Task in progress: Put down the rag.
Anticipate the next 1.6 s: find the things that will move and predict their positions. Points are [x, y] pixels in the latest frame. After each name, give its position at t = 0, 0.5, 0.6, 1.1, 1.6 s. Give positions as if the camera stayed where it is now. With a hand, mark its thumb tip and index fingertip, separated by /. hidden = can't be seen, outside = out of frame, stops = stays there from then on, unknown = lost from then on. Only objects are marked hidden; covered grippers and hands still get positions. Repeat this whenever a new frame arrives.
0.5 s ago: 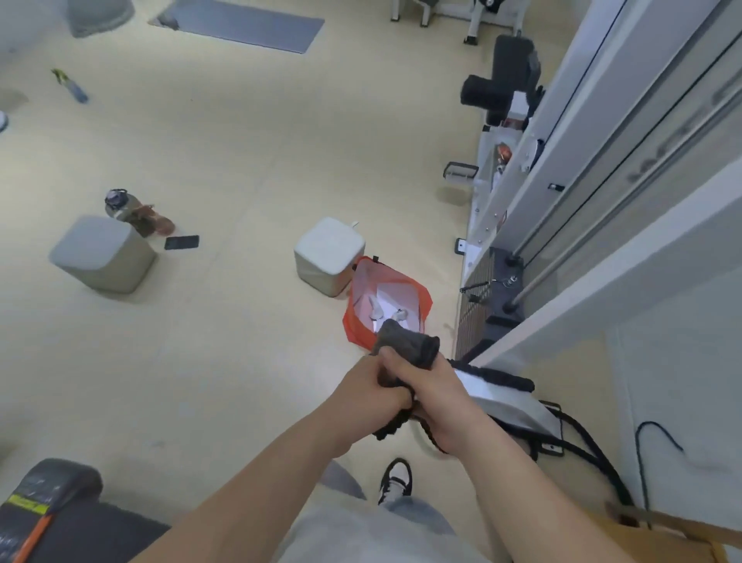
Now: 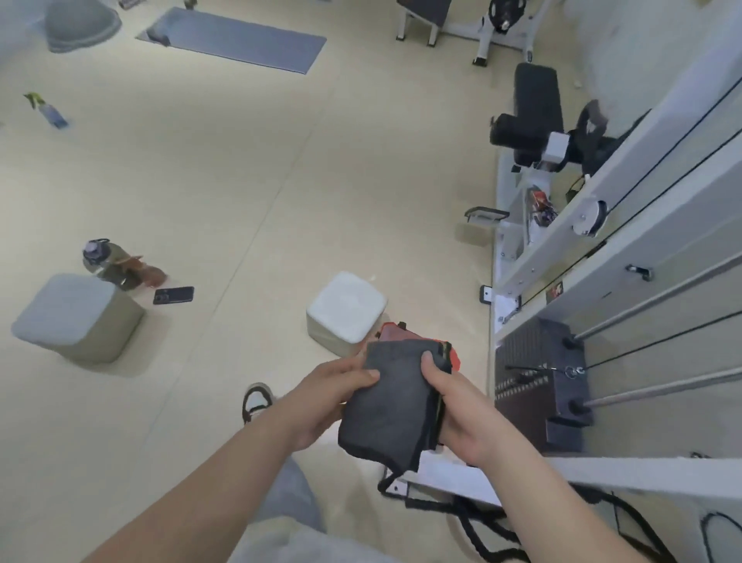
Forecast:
dark gray folded rag: [394, 403] [319, 269] [319, 275] [344, 304] [350, 298]
left hand: [378, 378]/[392, 370] [315, 243]/[319, 238] [317, 253]/[321, 250] [340, 288]/[343, 287] [337, 292]/[339, 283]
right hand: [424, 355]/[401, 359] [354, 245]/[341, 266] [345, 256]/[340, 273] [356, 302]/[357, 306] [363, 301]/[371, 296]

